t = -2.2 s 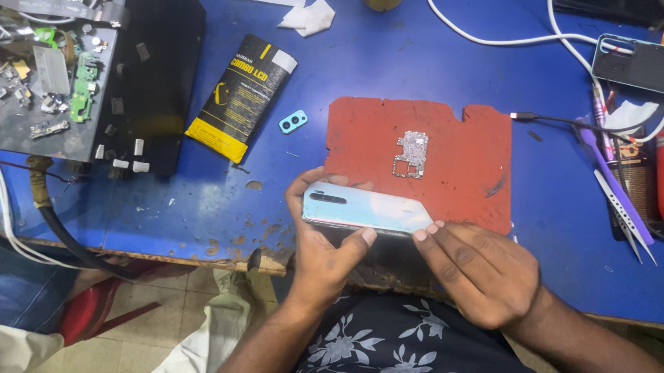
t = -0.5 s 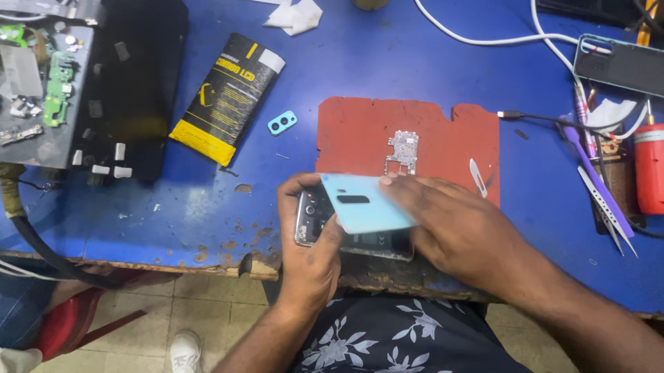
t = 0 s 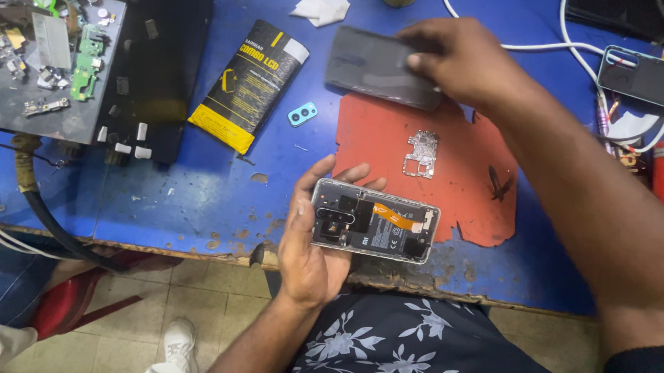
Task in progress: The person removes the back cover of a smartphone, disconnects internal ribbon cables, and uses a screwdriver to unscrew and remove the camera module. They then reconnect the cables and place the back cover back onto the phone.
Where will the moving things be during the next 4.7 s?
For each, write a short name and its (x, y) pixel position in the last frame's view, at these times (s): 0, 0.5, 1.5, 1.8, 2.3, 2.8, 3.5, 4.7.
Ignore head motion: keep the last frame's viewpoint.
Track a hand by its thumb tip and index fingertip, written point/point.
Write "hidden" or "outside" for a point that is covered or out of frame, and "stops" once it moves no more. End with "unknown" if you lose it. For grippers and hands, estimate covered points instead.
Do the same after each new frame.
smartphone body: (373, 221) (380, 219) (411, 209) (425, 202) (425, 202) (425, 202) (415, 195) (408, 195)
phone back cover: (384, 68) (356, 65) stops
silver circuit board: (420, 154) (421, 159) (447, 90) stops
purple precision screwdriver: (603, 116) (603, 116) (603, 116) (603, 116) (634, 127) outside (503, 173) (486, 182)
left hand: (302, 202)/(332, 161) (300, 202)/(326, 164) (306, 194)/(307, 163) (326, 222)/(333, 197) (406, 250)/(427, 232) (420, 241)/(443, 214) (423, 222)/(421, 190) (420, 223)/(419, 190)
right hand: (407, 62)/(400, 36) (441, 168)/(433, 135) (427, 246)/(426, 181) (541, 188)/(541, 170) (637, 169)/(652, 151) outside (501, 178)/(528, 146) (465, 206)/(473, 164)

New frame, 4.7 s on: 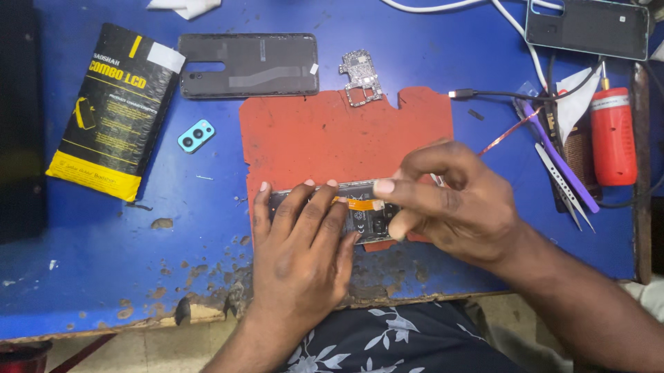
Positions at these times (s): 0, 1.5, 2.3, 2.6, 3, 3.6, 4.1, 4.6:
smartphone body: (330, 214) (338, 218) (341, 220) (343, 220) (334, 222) (334, 222) (340, 225) (343, 222)
purple precision screwdriver: (399, 195) (397, 178) (402, 183) (419, 185) (416, 181) (391, 190) (392, 182) (400, 187)
left hand: (350, 237)/(341, 206) (350, 157)/(352, 145) (365, 190)/(367, 177) (380, 199)/(382, 184) (310, 140)/(312, 132) (309, 152)/(308, 138) (365, 202)/(372, 177) (367, 203)/(370, 184)
right hand: (385, 220)/(379, 184) (416, 181)/(397, 159) (425, 187)/(411, 165) (430, 180)/(439, 154) (418, 180)/(424, 152) (419, 195)/(389, 187) (414, 193)/(395, 173) (412, 184)/(397, 163)

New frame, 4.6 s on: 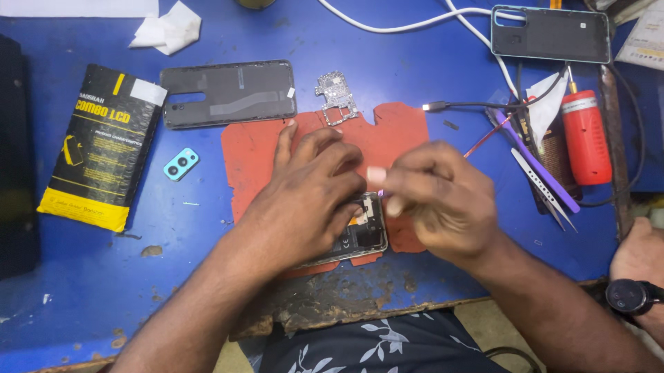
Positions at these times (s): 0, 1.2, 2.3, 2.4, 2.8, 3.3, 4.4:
purple precision screwdriver: (381, 193) (424, 225) (427, 255) (430, 253) (474, 205) (443, 192) (422, 193)
black and silver cover bracket: hidden hidden (371, 212) (370, 212) (340, 179) (300, 137) (300, 137)
left hand: (354, 212)/(355, 192) (356, 214)/(352, 183) (369, 239)/(372, 196) (365, 225)/(375, 198) (312, 180)/(308, 169) (344, 197)/(347, 188) (348, 217)/(359, 200)
right hand: (396, 189)/(375, 169) (436, 226)/(402, 199) (421, 251)/(383, 226) (426, 252)/(390, 222) (451, 214)/(443, 176) (435, 195)/(433, 167) (423, 202)/(422, 176)

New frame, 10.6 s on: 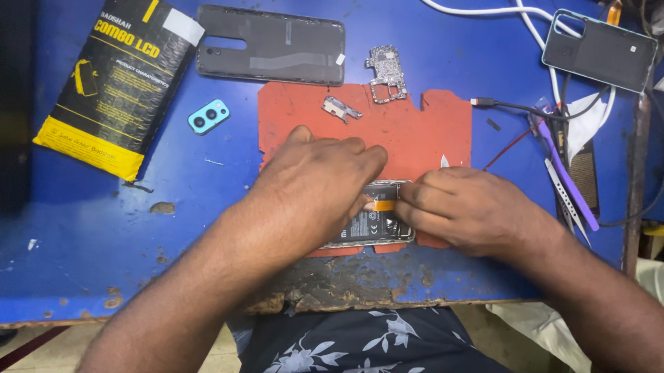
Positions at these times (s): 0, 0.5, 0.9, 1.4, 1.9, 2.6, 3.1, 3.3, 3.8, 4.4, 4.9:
small silver metal plate: hidden hidden (412, 194) (446, 165) (439, 154) stops
left hand: (363, 201)/(365, 173) (364, 202)/(369, 169) (363, 203)/(367, 171) (366, 204)/(369, 180) (392, 220)/(401, 205) (397, 216)/(397, 201) (395, 219)/(396, 203) (395, 219)/(397, 204) (395, 216)/(398, 205) stops
right hand: (421, 234)/(401, 209) (427, 223)/(411, 201) (431, 222)/(418, 199) (455, 169)/(462, 165) (440, 154)/(464, 135) (463, 150)/(487, 131) (459, 154)/(480, 131) (458, 156)/(477, 132) (451, 162)/(468, 136) (448, 164)/(463, 135) (448, 164)/(460, 135)

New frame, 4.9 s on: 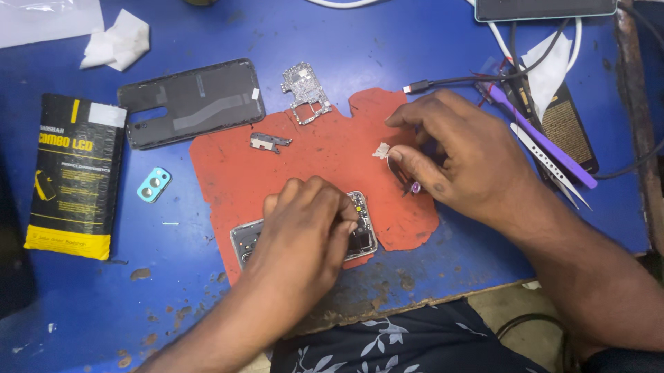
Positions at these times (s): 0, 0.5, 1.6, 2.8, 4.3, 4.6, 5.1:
left hand: (347, 226)/(346, 217) (341, 259)/(339, 223) (319, 230)/(322, 211) (308, 222)/(318, 202) (296, 217)/(319, 194) (290, 218)/(315, 192) (296, 205)/(317, 194)
right hand: (394, 155)/(397, 122) (398, 157)/(401, 124) (392, 175)/(396, 155) (374, 242)/(321, 219) (368, 240)/(317, 219) (371, 242)/(321, 218) (369, 244)/(324, 219)

